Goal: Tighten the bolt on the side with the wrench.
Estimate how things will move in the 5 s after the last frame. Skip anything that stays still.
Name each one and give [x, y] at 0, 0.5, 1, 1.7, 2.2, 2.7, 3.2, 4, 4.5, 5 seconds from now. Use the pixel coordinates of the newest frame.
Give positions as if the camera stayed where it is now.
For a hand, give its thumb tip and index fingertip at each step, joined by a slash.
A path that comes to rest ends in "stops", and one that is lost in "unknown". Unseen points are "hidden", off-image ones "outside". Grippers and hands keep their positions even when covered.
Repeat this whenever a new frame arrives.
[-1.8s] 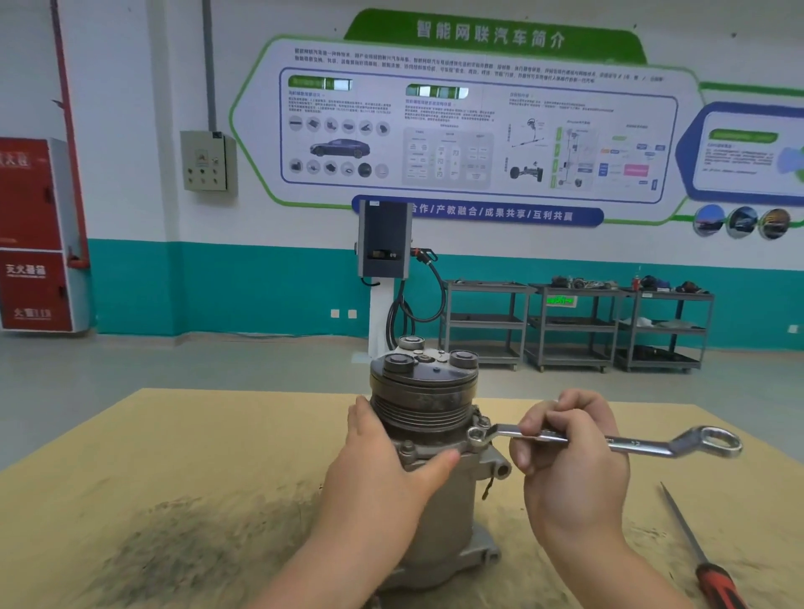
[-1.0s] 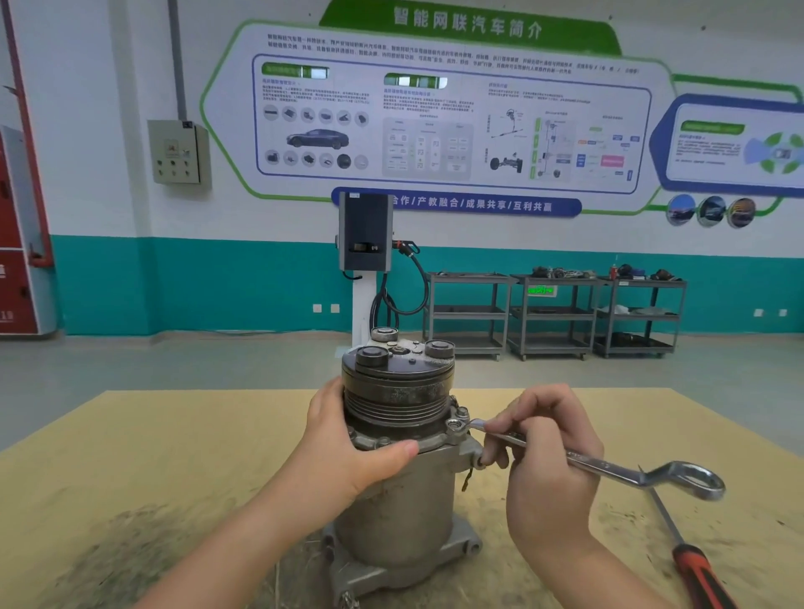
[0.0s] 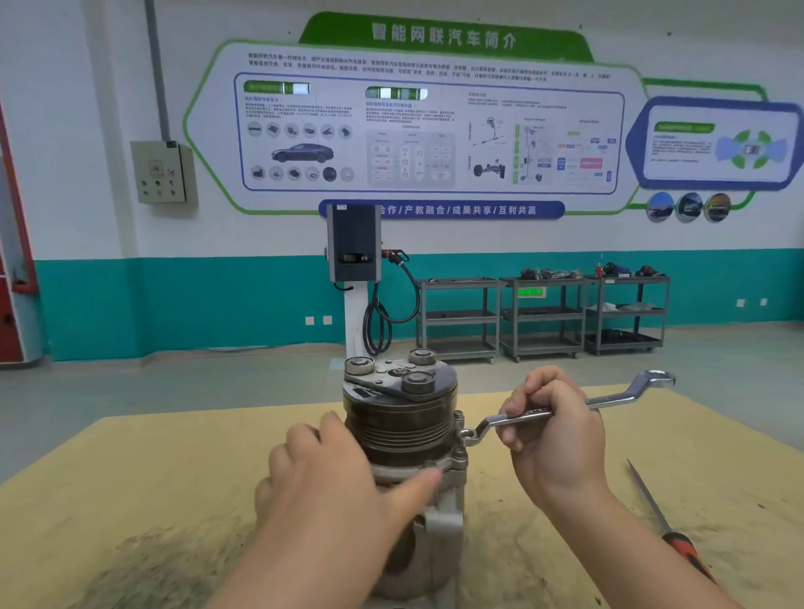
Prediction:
silver offset ring wrench: [568, 407] [548, 417] [581, 446] [596, 418] [515, 411] [540, 447] [545, 453] [587, 411] [557, 448] [586, 465]
left hand: [442, 456]/[343, 396] [415, 490]/[386, 406] [418, 485]/[391, 411] [411, 483]/[393, 412] [406, 486]/[391, 408] [405, 487]/[386, 400] [405, 490]/[386, 407] [335, 477]/[318, 449] [338, 472]/[340, 458] [394, 497]/[354, 410]
right hand: [525, 406]/[523, 395] [512, 417]/[514, 403] [526, 421]/[526, 415] [550, 379]/[535, 382] [487, 402]/[473, 395] [505, 407]/[495, 409] [503, 421]/[496, 424] [556, 382]/[550, 368] [519, 398]/[508, 403] [550, 419]/[555, 410]

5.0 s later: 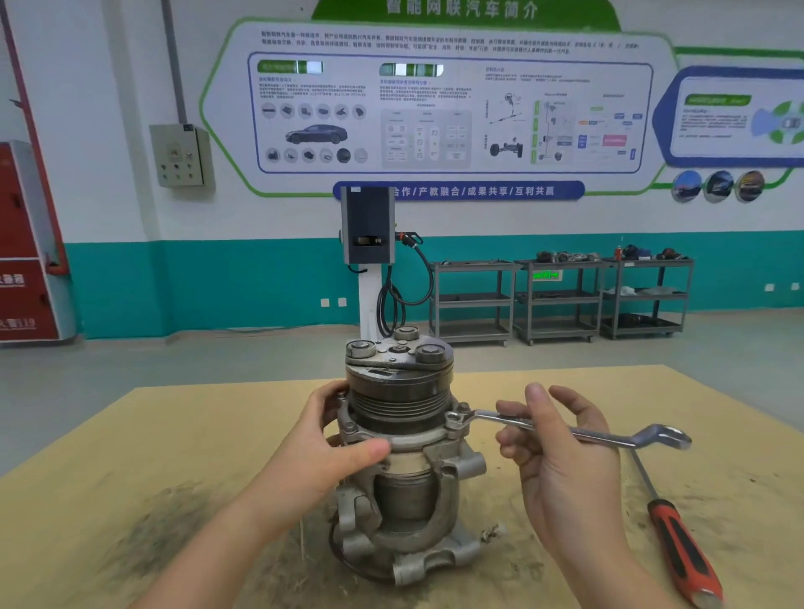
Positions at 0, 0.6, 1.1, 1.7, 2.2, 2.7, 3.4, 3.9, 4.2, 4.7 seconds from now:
silver offset ring wrench: [568, 431] [559, 423] [578, 458] [588, 483] [551, 482] [589, 443] [550, 431] [572, 442] [559, 440] [558, 448]
metal AC compressor with pulley: [401, 455] [409, 472] [404, 472] [404, 470] [406, 471] [403, 469] stops
left hand: [393, 454]/[361, 381] [362, 416]/[352, 411] [376, 443]/[373, 451] [409, 447]/[346, 371] [394, 448]/[373, 375] [462, 435]/[323, 402] [359, 432]/[339, 407] [361, 458]/[361, 455] [390, 457]/[354, 432] [338, 428]/[349, 429]
right hand: [536, 389]/[544, 383] [571, 391]/[543, 387] [574, 411]/[547, 423] [589, 414]/[535, 445] [537, 424]/[482, 462] [581, 405]/[557, 422] [553, 399]/[538, 398] [579, 405]/[553, 405] [563, 407]/[539, 412] [551, 405]/[524, 430]

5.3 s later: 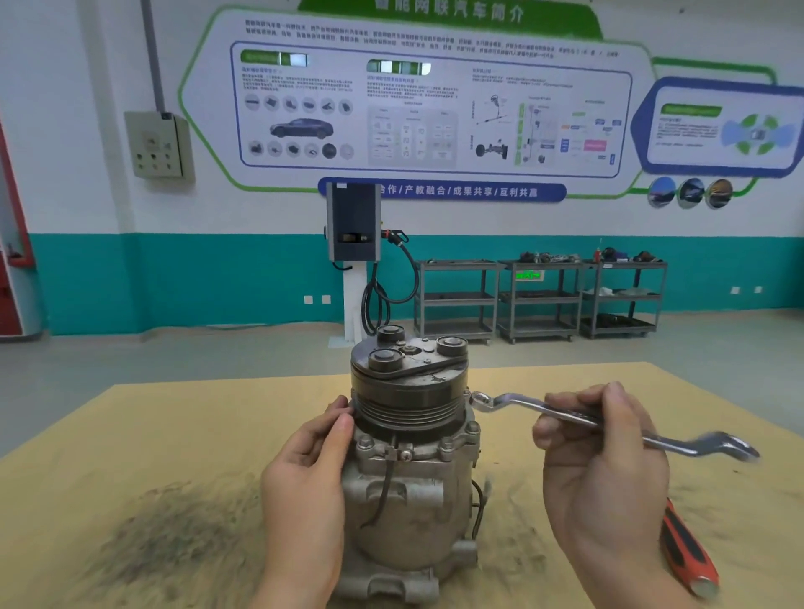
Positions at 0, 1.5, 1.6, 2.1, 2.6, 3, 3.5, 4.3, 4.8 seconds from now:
silver offset ring wrench: [605, 427] [567, 442] [584, 437] [569, 405] [569, 402] [587, 446] [595, 420] [612, 417] [558, 429]
metal AC compressor with pulley: [410, 465] [411, 457] [413, 458] [419, 450] [414, 449] [411, 451] [411, 449] [404, 466] [407, 456]
left hand: [349, 418]/[353, 404] [452, 392]/[366, 351] [450, 382]/[365, 362] [395, 429]/[363, 406] [351, 421]/[361, 404] [346, 421]/[359, 408] [387, 443]/[360, 396] [431, 462]/[362, 417] [462, 443]/[347, 379]
right hand: [603, 386]/[578, 409] [559, 402]/[549, 405] [576, 398]/[567, 403] [553, 378]/[547, 382] [553, 376]/[551, 382] [557, 399]/[539, 413] [583, 394]/[582, 390] [596, 389]/[594, 389] [539, 412]/[529, 402]

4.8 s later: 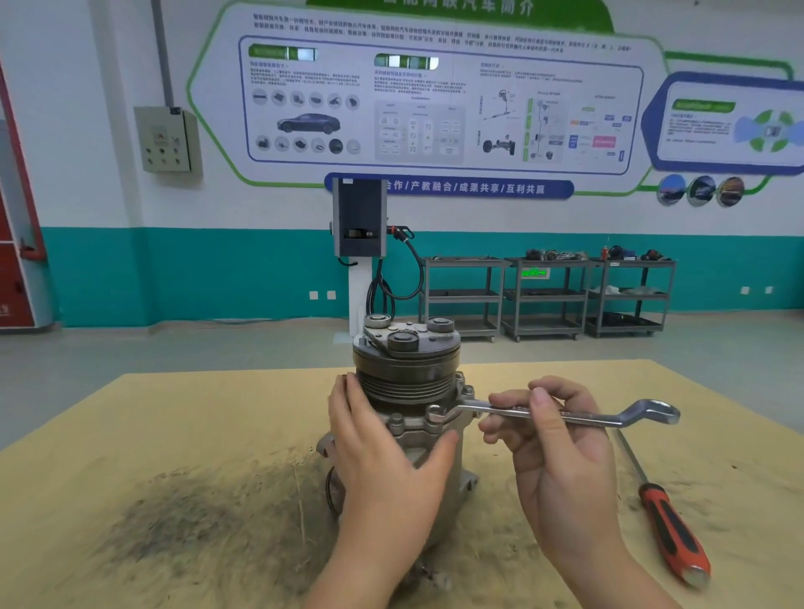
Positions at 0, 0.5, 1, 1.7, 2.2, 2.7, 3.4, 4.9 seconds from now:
silver offset ring wrench: [553, 414] [541, 393] [587, 417] [568, 403] [578, 409] [623, 425] [604, 405] [561, 413]
metal AC compressor with pulley: [407, 439] [405, 443] [405, 441] [415, 446] [414, 447] [413, 448] [449, 439] [436, 443]
left hand: [460, 428]/[349, 365] [419, 444]/[343, 362] [414, 440]/[350, 367] [436, 471]/[361, 383] [436, 476]/[386, 423] [426, 479]/[376, 443] [461, 422]/[355, 340] [467, 444]/[375, 378]
right hand: [535, 398]/[525, 388] [525, 373]/[521, 379] [565, 382]/[554, 378] [551, 384]/[552, 375] [559, 382]/[562, 387] [603, 392]/[598, 393] [596, 375]/[592, 379] [561, 384]/[546, 389]

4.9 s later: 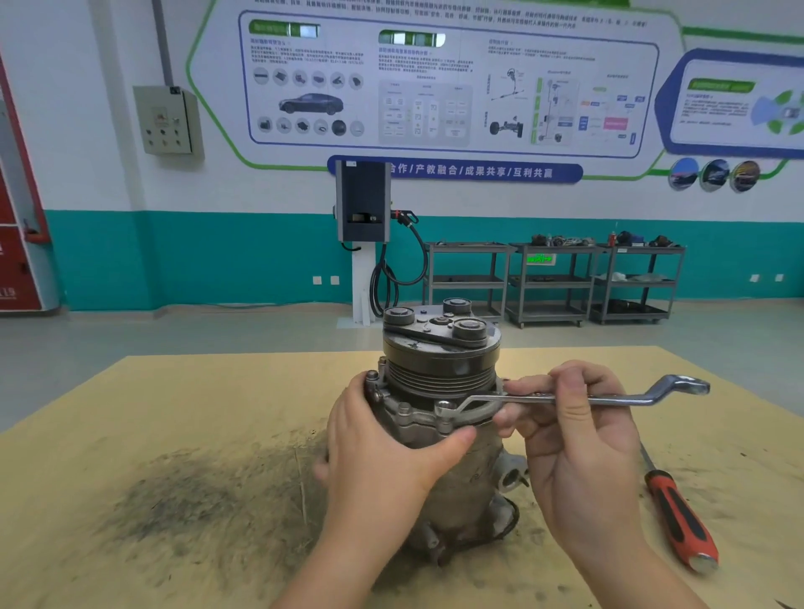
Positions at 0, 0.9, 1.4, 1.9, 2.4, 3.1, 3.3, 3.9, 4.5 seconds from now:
silver offset ring wrench: [572, 399] [638, 451] [637, 410] [594, 397] [659, 453] [595, 402] [610, 420] [658, 419] [613, 404]
metal AC compressor with pulley: [440, 429] [436, 435] [445, 441] [444, 444] [446, 446] [470, 456] [469, 457] [466, 445] [467, 439]
left hand: [471, 431]/[377, 362] [484, 442]/[357, 382] [510, 465]/[376, 406] [478, 455]/[390, 342] [478, 443]/[396, 356] [503, 464]/[379, 349] [494, 471]/[393, 344] [541, 437]/[394, 359] [482, 454]/[426, 375]
right hand: [572, 370]/[556, 375] [625, 395]/[607, 398] [636, 380]/[622, 388] [586, 378]/[587, 369] [622, 402]/[627, 390] [571, 377]/[591, 366] [585, 391]/[607, 388] [638, 393]/[649, 379] [601, 372]/[604, 373]

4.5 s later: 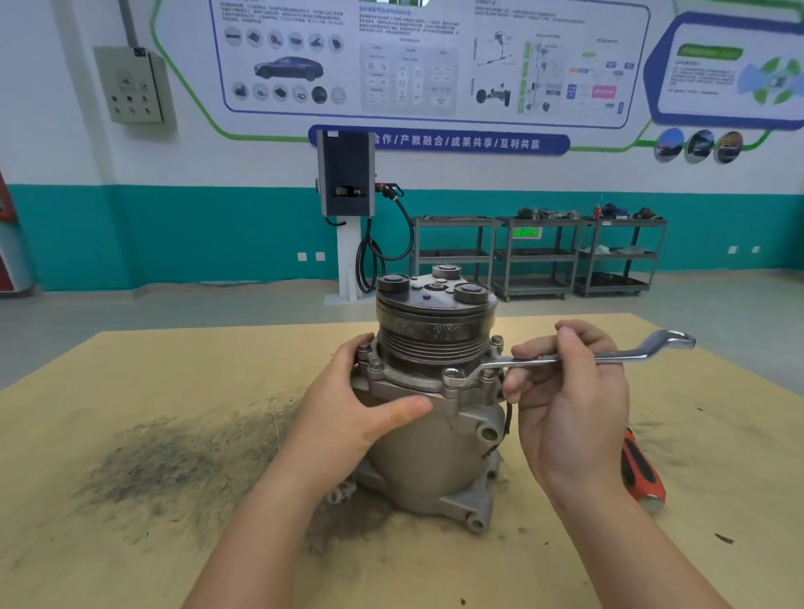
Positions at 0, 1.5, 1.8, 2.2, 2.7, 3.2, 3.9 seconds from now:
silver offset ring wrench: [569, 358] [615, 417] [558, 445] [628, 366] [604, 345] [615, 422] [592, 359]
left hand: [442, 407]/[394, 337] [484, 393]/[379, 338] [479, 402]/[390, 345] [478, 393]/[361, 312] [471, 394]/[408, 323] [465, 393]/[402, 323] [495, 383]/[365, 314]
right hand: [560, 328]/[561, 328] [588, 355]/[596, 336] [532, 376]/[498, 361] [605, 340]/[609, 322] [581, 328]/[580, 315] [569, 368]/[544, 354] [567, 332]/[561, 319]

